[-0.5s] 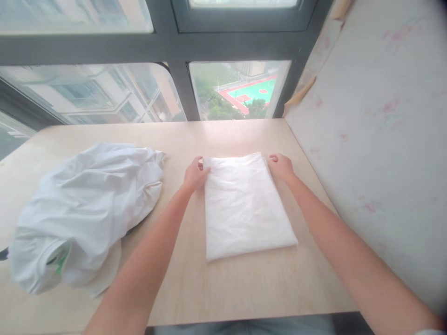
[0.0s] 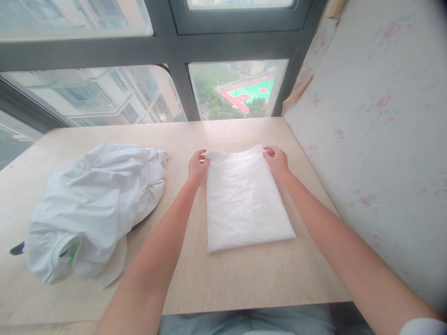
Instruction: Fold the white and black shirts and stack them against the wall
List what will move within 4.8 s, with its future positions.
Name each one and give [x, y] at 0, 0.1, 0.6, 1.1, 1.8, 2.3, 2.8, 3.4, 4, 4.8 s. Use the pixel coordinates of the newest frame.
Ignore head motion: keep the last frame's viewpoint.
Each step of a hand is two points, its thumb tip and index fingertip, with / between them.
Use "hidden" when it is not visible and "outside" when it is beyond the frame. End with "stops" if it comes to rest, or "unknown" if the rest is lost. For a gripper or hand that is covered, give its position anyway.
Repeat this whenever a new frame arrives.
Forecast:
plain white folded shirt: [244, 200] [245, 198] [246, 196] [273, 151] [275, 145] [275, 143] [273, 143] [273, 143] [273, 145] [276, 146]
left hand: [208, 161]/[206, 152] [208, 161]/[207, 153] [194, 196]/[196, 191] [203, 202]/[207, 201] [204, 205]/[209, 204] [204, 205]/[209, 205] [205, 205]/[209, 205] [205, 206]/[210, 206] [205, 208]/[210, 208] [209, 203]/[209, 201]
right hand: [265, 154]/[264, 151] [267, 155]/[266, 151] [235, 215]/[238, 198] [266, 166]/[268, 159] [258, 180]/[255, 172] [249, 179]/[251, 168] [291, 165]/[295, 160] [247, 164]/[245, 156] [262, 136]/[267, 132] [268, 182]/[266, 169]

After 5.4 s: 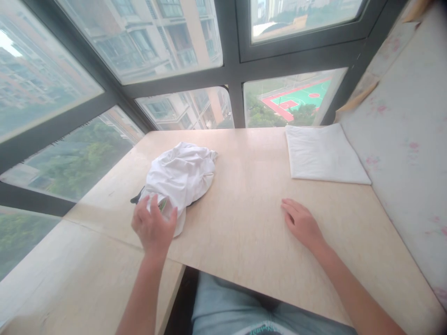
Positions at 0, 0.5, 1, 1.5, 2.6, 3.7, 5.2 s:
white sleeveless shirt with black lettering: [177, 177] [166, 177] [203, 148] [231, 179] [236, 188] [264, 204] [260, 202]
left hand: [178, 208]/[164, 196] [120, 163]/[116, 154] [180, 101]/[183, 87] [243, 196]/[240, 194] [222, 191]/[222, 192] [195, 198]/[192, 189] [232, 145]/[229, 141]
right hand: [288, 214]/[279, 206] [288, 213]/[279, 206] [287, 213]/[279, 207] [289, 214]/[280, 201] [320, 205]/[312, 207] [446, 194]/[420, 182] [302, 121]/[303, 115]

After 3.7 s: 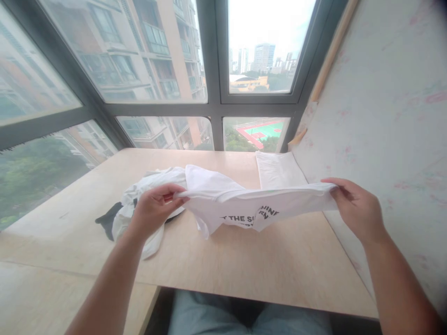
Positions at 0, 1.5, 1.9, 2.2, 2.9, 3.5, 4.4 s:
white sleeveless shirt with black lettering: [241, 203] [238, 211] [241, 210] [241, 210] [244, 209] [242, 211] [243, 213]
left hand: [188, 200]/[184, 195] [214, 164]/[211, 161] [183, 251]/[179, 244] [206, 258]/[201, 237] [194, 245]/[193, 230] [196, 250]/[191, 247] [174, 250]/[177, 239]
right hand: [333, 189]/[325, 185] [265, 149]/[266, 145] [293, 250]/[290, 240] [285, 276]/[275, 258] [313, 262]/[308, 254] [324, 277]/[312, 262] [332, 275]/[322, 258]

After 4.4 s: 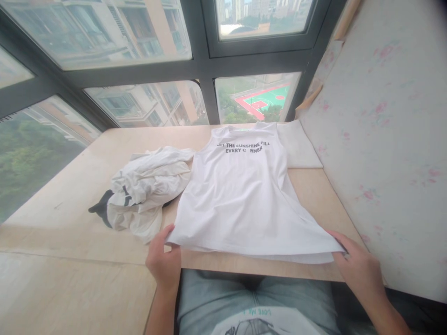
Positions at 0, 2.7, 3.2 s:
white sleeveless shirt with black lettering: [243, 194] [249, 190] [249, 203]
left hand: [171, 238]/[172, 226] [150, 233]/[151, 228] [172, 272]/[174, 266]
right hand: [338, 249]/[327, 233] [394, 229]/[382, 217] [363, 268]/[350, 254]

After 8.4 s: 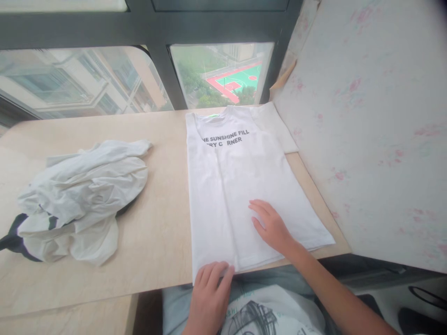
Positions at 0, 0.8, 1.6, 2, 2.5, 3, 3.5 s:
white sleeveless shirt with black lettering: [244, 191] [248, 194] [248, 194] [242, 198] [238, 196] [229, 196] [218, 194]
left hand: [224, 279]/[235, 270] [232, 283]/[240, 263] [217, 280]/[224, 263] [266, 267]/[276, 253] [287, 234]/[291, 230] [266, 238]/[268, 240] [236, 261]/[232, 237]
right hand: [255, 218]/[247, 207] [247, 247]/[238, 229] [270, 235]/[263, 222] [311, 238]/[309, 232] [303, 200]/[295, 198] [270, 138]/[269, 136] [227, 149]/[225, 146]

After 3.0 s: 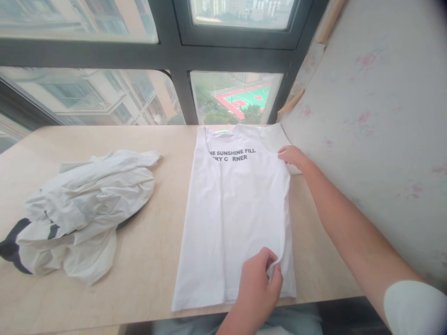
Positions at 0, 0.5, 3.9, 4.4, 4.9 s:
white sleeveless shirt with black lettering: [236, 216] [225, 214] [232, 211] [235, 215] [227, 218]
left hand: [274, 269]/[277, 271] [239, 293]/[236, 263] unknown
right hand: [278, 158]/[277, 156] [234, 166]/[233, 163] [202, 150]/[200, 143] [195, 142]/[196, 136] [201, 157]/[202, 150]

